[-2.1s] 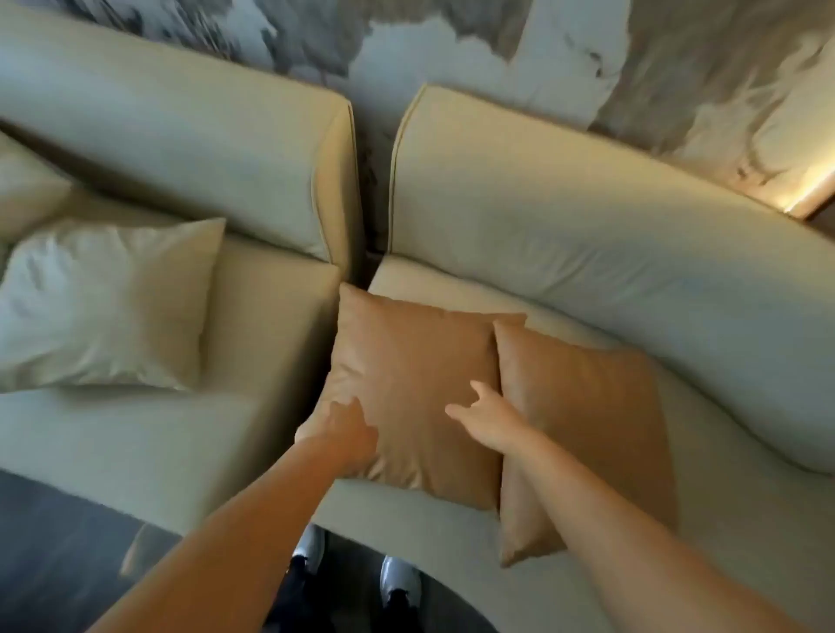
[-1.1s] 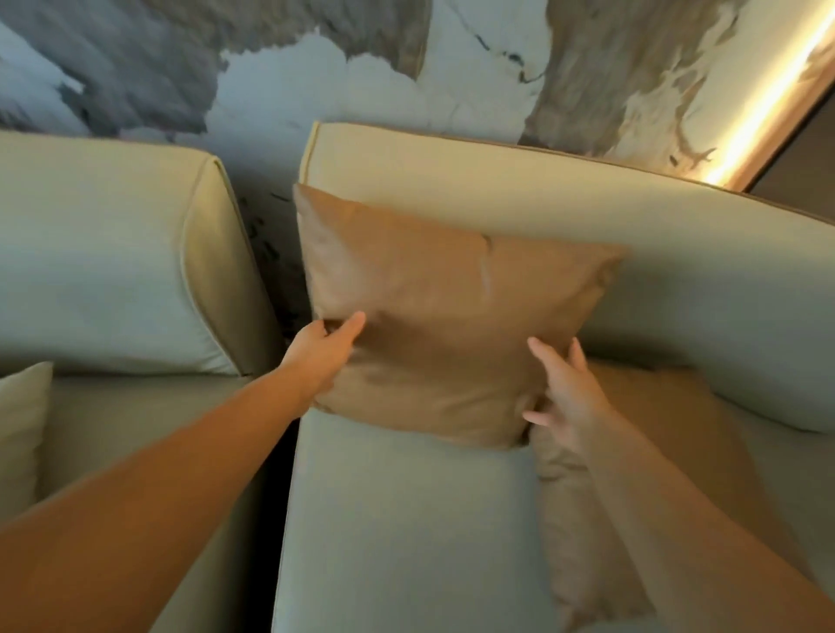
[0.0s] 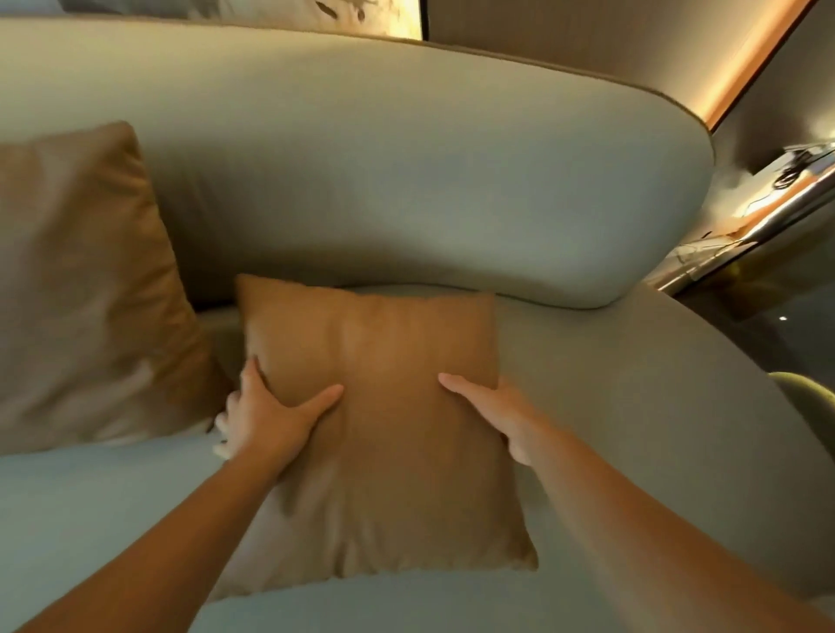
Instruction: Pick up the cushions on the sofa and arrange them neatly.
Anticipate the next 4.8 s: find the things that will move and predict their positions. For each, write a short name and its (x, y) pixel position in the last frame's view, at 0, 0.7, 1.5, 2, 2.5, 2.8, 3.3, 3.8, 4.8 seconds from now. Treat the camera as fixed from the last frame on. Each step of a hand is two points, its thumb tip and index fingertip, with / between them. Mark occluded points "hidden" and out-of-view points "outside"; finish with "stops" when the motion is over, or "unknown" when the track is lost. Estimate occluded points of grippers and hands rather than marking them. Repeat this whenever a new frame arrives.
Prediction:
brown leather cushion: (378, 431) (541, 238) (200, 375) stops
left hand: (342, 388)/(251, 354) (466, 292)/(450, 252) unknown
right hand: (438, 373)/(472, 374) (561, 270)/(594, 259) unknown

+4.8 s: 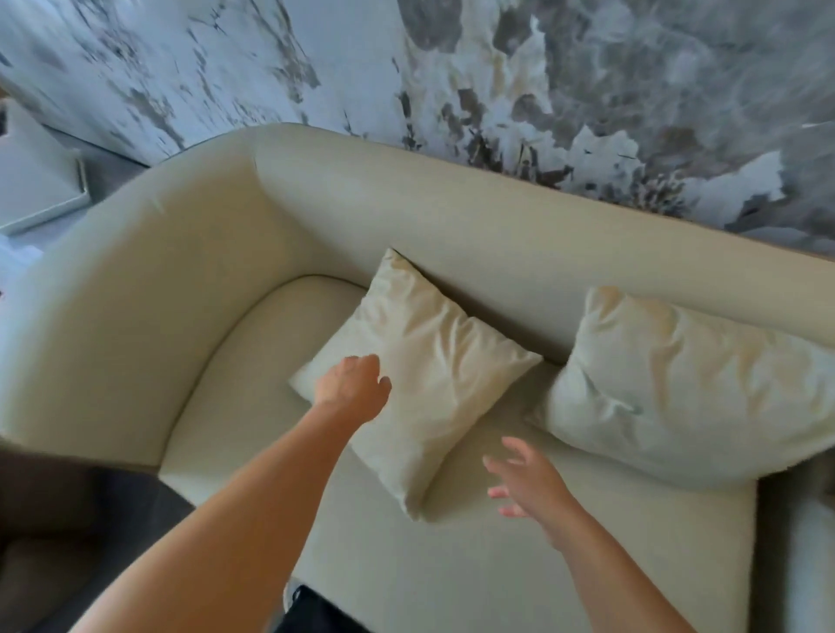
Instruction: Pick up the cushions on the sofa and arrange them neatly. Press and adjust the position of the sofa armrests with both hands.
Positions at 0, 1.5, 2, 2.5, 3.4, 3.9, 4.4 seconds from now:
cream cushion: (417, 372) (374, 289) (395, 286) stops
left hand: (385, 373)/(373, 372) (305, 309)/(312, 308) outside outside outside (61, 194)/(86, 204) (81, 185)/(108, 200)
right hand: (483, 458)/(498, 439) (363, 346)/(377, 329) (80, 455)/(108, 449) outside outside/(4, 296) (16, 270)/(53, 292) (15, 274)/(47, 302)

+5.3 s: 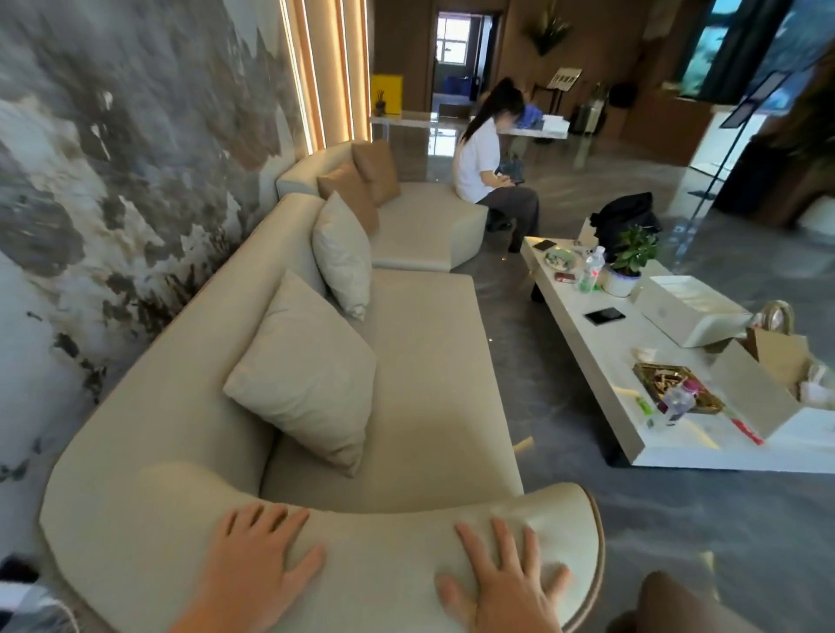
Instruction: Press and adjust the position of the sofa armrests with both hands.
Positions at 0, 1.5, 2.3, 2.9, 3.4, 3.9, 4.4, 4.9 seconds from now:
cream sofa section with curved armrest: (385, 405) (368, 409) (353, 399) (341, 412) (346, 411) (335, 393) (336, 381) (325, 382)
left hand: (325, 527)/(304, 543) (176, 475)/(99, 461) (197, 468)/(189, 481) (181, 511)/(178, 518) (191, 539)/(182, 510) (193, 478)/(191, 454) (196, 454)/(196, 435) (197, 455)/(190, 440)
right hand: (437, 573)/(459, 509) (493, 505)/(550, 495) (452, 498)/(501, 482) (471, 512)/(521, 496) (438, 550)/(452, 515) (409, 497)/(424, 471) (402, 474)/(416, 450) (397, 476)/(421, 456)

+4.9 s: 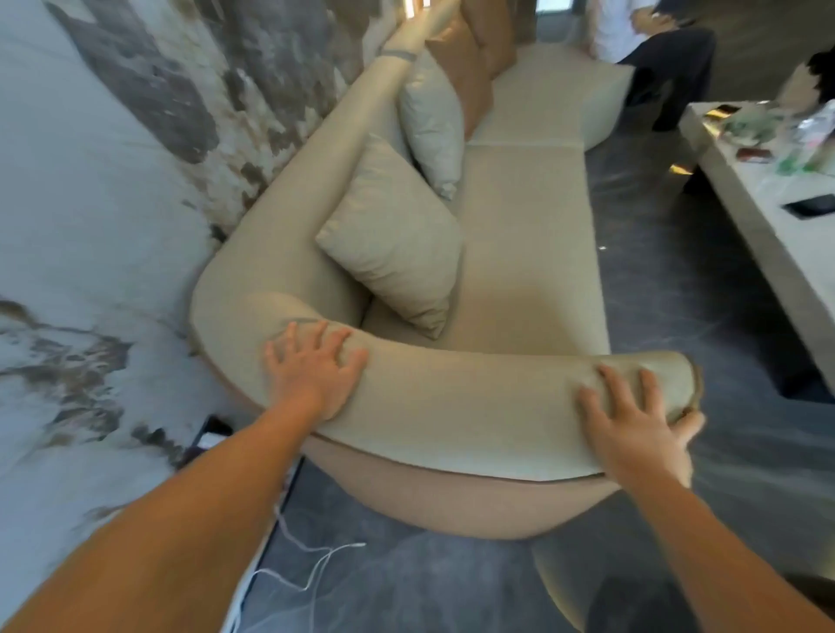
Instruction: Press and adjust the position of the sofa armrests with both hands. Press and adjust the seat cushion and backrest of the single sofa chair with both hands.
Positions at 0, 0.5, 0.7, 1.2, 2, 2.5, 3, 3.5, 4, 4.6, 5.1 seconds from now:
cream sofa section with curved armrest: (463, 281) (444, 284) (453, 280) outside stops
left hand: (360, 347)/(346, 332) (365, 347)/(352, 331) (364, 345)/(346, 329) (596, 453)/(579, 425) unknown
right hand: (586, 389)/(604, 368) (556, 389)/(593, 372) (558, 385)/(596, 371) (748, 532)/(720, 535) unknown

